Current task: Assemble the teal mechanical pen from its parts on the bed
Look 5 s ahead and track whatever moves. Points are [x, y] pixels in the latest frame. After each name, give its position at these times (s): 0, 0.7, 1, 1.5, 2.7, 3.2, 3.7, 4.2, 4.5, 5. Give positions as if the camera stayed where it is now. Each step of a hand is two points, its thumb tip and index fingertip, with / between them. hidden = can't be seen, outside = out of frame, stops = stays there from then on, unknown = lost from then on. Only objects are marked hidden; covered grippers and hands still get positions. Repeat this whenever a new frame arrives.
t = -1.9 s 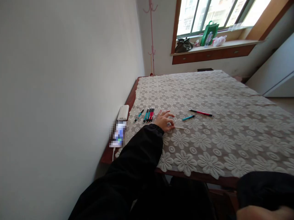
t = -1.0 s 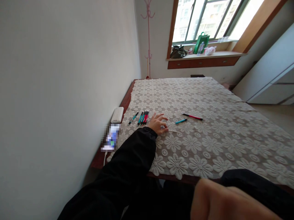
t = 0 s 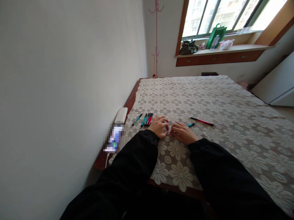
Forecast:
thin white pen refill: [170, 133] [171, 126] [171, 127] [172, 128] [172, 126] [171, 127] [173, 128] stops
left hand: [167, 132]/[168, 131] [168, 128]/[170, 128] [168, 127]/[169, 128] [170, 128]/[171, 128] [166, 125]/[168, 124] [167, 128]/[169, 127] [168, 129]/[171, 127] [166, 126]/[169, 125] stops
right hand: [170, 133]/[171, 134] [175, 128]/[173, 128] [175, 129]/[172, 129] [174, 129]/[171, 129] [175, 127]/[172, 128] [174, 128]/[170, 128] [177, 131]/[170, 124] [180, 126]/[179, 124] [177, 126]/[175, 126] [197, 127]/[187, 125]

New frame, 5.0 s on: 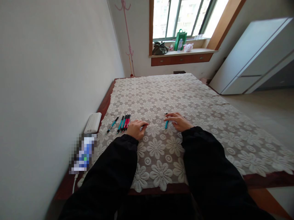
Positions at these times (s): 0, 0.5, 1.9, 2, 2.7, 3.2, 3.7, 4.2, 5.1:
teal pen barrel: [167, 124] [161, 125] [158, 125] [159, 123] [155, 128] [155, 128] [154, 128] [155, 128] [157, 127]
left hand: [146, 126]/[149, 125] [147, 128]/[148, 127] [147, 126]/[149, 126] [147, 125]/[148, 125] [150, 129]/[151, 124] [152, 130]/[151, 125] [152, 131]/[151, 127] [152, 128]/[151, 127] [151, 128]/[151, 128]
right hand: [172, 122]/[164, 121] [162, 125]/[159, 125] [161, 125]/[154, 124] [161, 125]/[154, 123] [156, 129]/[152, 127] [155, 129]/[152, 128] stops

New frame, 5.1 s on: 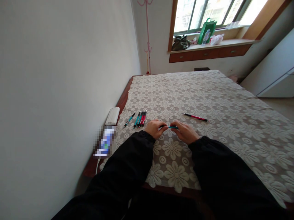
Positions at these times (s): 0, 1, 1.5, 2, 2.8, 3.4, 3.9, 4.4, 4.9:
teal pen barrel: [174, 127] [172, 126] [171, 126] [172, 125] [174, 121] [173, 119] [175, 122] [178, 118] [179, 118]
black pen grip section: [163, 126] [163, 125] [163, 125] [162, 124] [165, 120] [163, 120] [166, 123] [167, 120] [168, 120]
left hand: [168, 128]/[167, 128] [167, 127]/[167, 124] [167, 128]/[167, 124] [166, 126]/[166, 123] [162, 120]/[162, 120] [161, 120]/[162, 119] [166, 125]/[166, 123] [165, 125]/[165, 119] [165, 123]/[165, 120]
right hand: [172, 129]/[170, 127] [172, 127]/[171, 125] [173, 126]/[173, 128] [173, 126]/[172, 125] [176, 123]/[176, 119] [190, 114]/[185, 114] [188, 116]/[180, 123] [189, 116]/[180, 117] [191, 115]/[181, 117]

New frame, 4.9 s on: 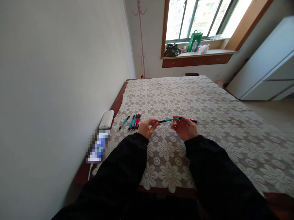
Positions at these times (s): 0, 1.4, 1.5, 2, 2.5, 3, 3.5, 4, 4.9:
teal pen barrel: [171, 120] [163, 115] [164, 117] [164, 119] [167, 122] [167, 127] [164, 129] [166, 127] [163, 129]
black pen grip section: [161, 122] [154, 117] [155, 118] [155, 120] [158, 122] [160, 126] [158, 128] stops
left hand: [158, 125]/[158, 122] [152, 120]/[152, 118] [152, 120]/[152, 118] [153, 122]/[153, 120] [156, 123]/[156, 121] [161, 129]/[162, 127] [159, 127]/[159, 130] stops
right hand: [182, 117]/[173, 118] [171, 125]/[167, 122] [167, 130]/[160, 125] [170, 128]/[167, 130] [175, 122]/[170, 119] [169, 126]/[171, 133] [166, 129]/[168, 133] [166, 129]/[166, 128] [165, 130]/[164, 130]

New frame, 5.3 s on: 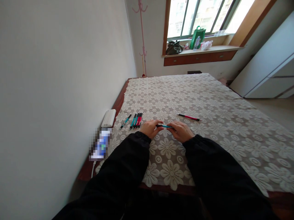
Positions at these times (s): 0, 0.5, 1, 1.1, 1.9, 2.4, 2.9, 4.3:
teal pen barrel: [167, 126] [170, 125] [172, 124] [173, 124] [168, 124] [166, 122] [166, 124] [177, 121]
black pen grip section: [159, 125] [159, 127] [157, 125] hidden hidden hidden hidden [153, 125]
left hand: [162, 127]/[162, 126] [160, 126]/[160, 128] [157, 126]/[159, 125] [156, 125]/[158, 125] [165, 130]/[165, 125] [160, 125]/[162, 123] [160, 125]/[162, 124] [152, 126]/[154, 122]
right hand: [167, 128]/[167, 128] [170, 126]/[168, 125] [173, 124]/[170, 124] [174, 124]/[171, 124] [169, 126]/[170, 123] [174, 126]/[173, 125] [172, 123]/[172, 123] [179, 117]/[179, 114]

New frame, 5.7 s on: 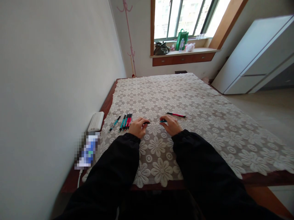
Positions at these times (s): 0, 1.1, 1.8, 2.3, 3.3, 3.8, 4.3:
teal pen barrel: [164, 121] [155, 127] stops
left hand: [146, 125]/[149, 123] [152, 128]/[151, 127] [152, 128]/[152, 126] [152, 126]/[152, 126] [151, 125]/[150, 124] [150, 124]/[149, 130] [151, 125]/[150, 129]
right hand: [160, 122]/[159, 121] [156, 127]/[154, 127] [156, 128]/[155, 126] stops

